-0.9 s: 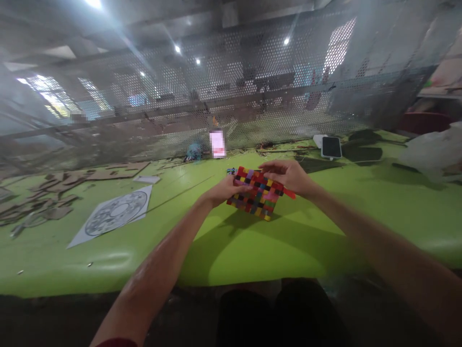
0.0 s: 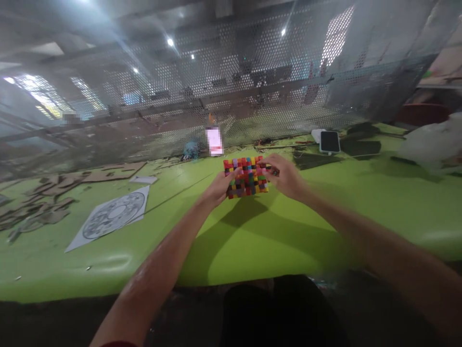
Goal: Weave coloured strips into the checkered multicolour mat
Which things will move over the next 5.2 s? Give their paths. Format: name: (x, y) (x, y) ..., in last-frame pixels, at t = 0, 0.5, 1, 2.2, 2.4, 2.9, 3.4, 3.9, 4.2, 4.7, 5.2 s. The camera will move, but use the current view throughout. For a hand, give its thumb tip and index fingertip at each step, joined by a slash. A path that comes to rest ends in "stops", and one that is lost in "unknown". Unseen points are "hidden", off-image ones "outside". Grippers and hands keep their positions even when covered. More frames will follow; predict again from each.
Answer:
left hand: (244, 167)/(245, 170) (241, 168)/(244, 168) (240, 177)/(247, 172) (244, 182)/(250, 173) (245, 182)/(251, 173) (246, 183)/(249, 171) (247, 184)/(248, 172) (248, 187)/(248, 176) (246, 184)/(243, 172) (250, 173)/(248, 169) (251, 172)/(249, 169)
right hand: (260, 171)/(256, 167) (264, 161)/(268, 167) (271, 154)/(276, 160) (263, 168)/(273, 173) (263, 169)/(272, 173) (266, 169)/(271, 172) (264, 170)/(270, 173) (266, 174)/(272, 177) (262, 171)/(268, 174) (259, 170)/(267, 174) (256, 170)/(265, 173)

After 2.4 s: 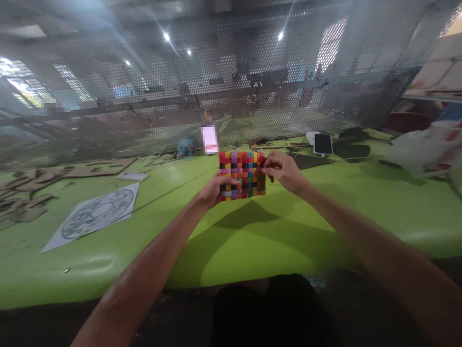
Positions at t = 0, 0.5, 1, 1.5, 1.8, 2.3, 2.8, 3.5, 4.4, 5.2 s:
checkered multicolour woven mat: (243, 174) (243, 175) (243, 175) (243, 179) (242, 176) (242, 177) (243, 176) (243, 178) (249, 168) (244, 173)
left hand: (240, 181)/(246, 172) (241, 183)/(244, 170) (242, 183)/(243, 171) (243, 186)/(243, 175) (240, 183)/(238, 171) (245, 172)/(243, 168) (246, 172)/(244, 169) (249, 172)/(246, 169) (252, 174)/(249, 170) (246, 169)/(241, 166)
right hand: (258, 168)/(267, 173) (261, 168)/(266, 172) (259, 169)/(265, 173) (261, 174)/(266, 177) (257, 171)/(263, 174) (254, 169)/(262, 173) (251, 169)/(260, 172) (257, 169)/(256, 173) (252, 177)/(253, 181) (258, 163)/(261, 168)

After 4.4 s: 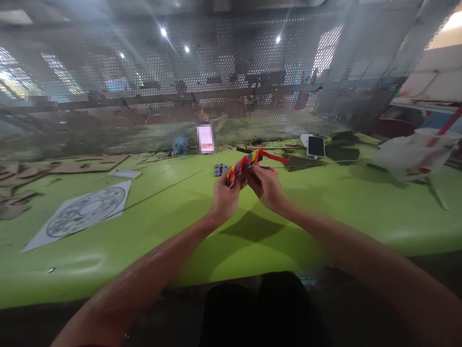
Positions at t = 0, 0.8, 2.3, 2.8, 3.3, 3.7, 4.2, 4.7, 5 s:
checkered multicolour woven mat: (244, 168) (239, 173) (239, 175) (241, 177) stops
left hand: (246, 174)/(244, 170) (240, 168)/(235, 165) (242, 172)/(236, 167) (244, 172)/(238, 166) (245, 173)/(239, 167) (247, 173)/(241, 168) stops
right hand: (247, 177)/(247, 181) (252, 163)/(255, 168) (248, 172)/(243, 170) (247, 173)/(250, 173) (249, 173)/(253, 174) stops

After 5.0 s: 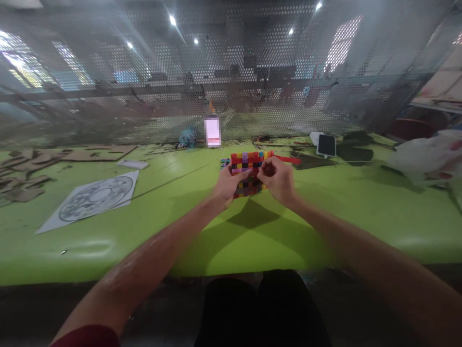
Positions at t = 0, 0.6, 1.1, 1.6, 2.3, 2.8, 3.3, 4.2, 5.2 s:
left hand: (257, 168)/(250, 165) (254, 168)/(246, 162) (254, 172)/(247, 164) (253, 169)/(247, 162) (246, 163)/(241, 157) (248, 165)/(240, 158) (254, 171)/(233, 150) (251, 169)/(239, 155) (245, 168)/(236, 159)
right hand: (258, 172)/(263, 171) (257, 167)/(261, 167) (256, 172)/(262, 173) (256, 167)/(262, 164) (259, 163)/(259, 165) (257, 164)/(260, 164) (251, 172)/(254, 169) (254, 170)/(257, 167) (267, 161)/(267, 152)

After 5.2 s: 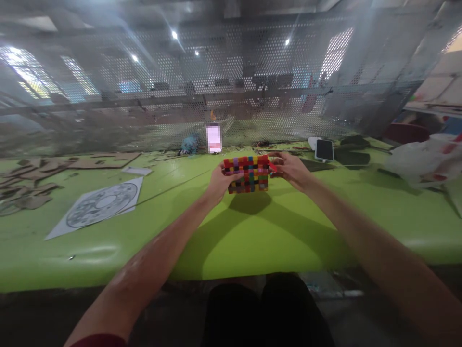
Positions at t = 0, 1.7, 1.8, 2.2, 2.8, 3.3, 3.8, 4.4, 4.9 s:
checkered multicolour woven mat: (246, 174) (245, 168) (245, 170) (248, 174) (253, 163) (240, 164) (246, 165) stops
left hand: (246, 173)/(237, 165) (235, 163)/(230, 154) (235, 163)/(230, 154) (239, 166)/(236, 157) (234, 165)/(241, 165) (257, 183)/(255, 177) (259, 192)/(253, 190) (258, 195)/(251, 195) (254, 192)/(250, 192)
right hand: (267, 167)/(267, 157) (282, 159)/(286, 149) (273, 162)/(271, 157) (265, 171)/(268, 173) (271, 159)/(276, 159) (261, 169)/(264, 170) (265, 165)/(272, 168) stops

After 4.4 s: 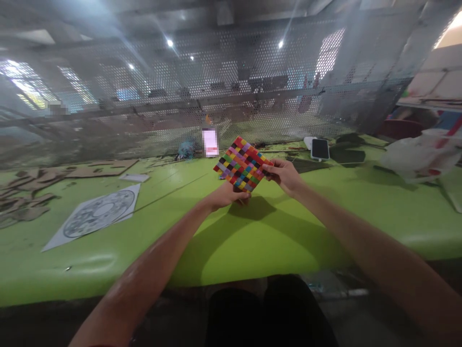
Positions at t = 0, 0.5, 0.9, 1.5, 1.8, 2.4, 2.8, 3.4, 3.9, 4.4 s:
checkered multicolour woven mat: (241, 165) (241, 164) (240, 166) (241, 169) (243, 168) (242, 168) (244, 159) (243, 160) (244, 157) (245, 155)
left hand: (254, 196)/(248, 197) (251, 193)/(247, 193) (253, 193)/(250, 194) (256, 193)/(253, 193) (254, 185)/(253, 192) (253, 185)/(253, 193) (245, 177)/(247, 184) (245, 172)/(245, 185) (246, 173)/(242, 177) (245, 177)/(242, 177)

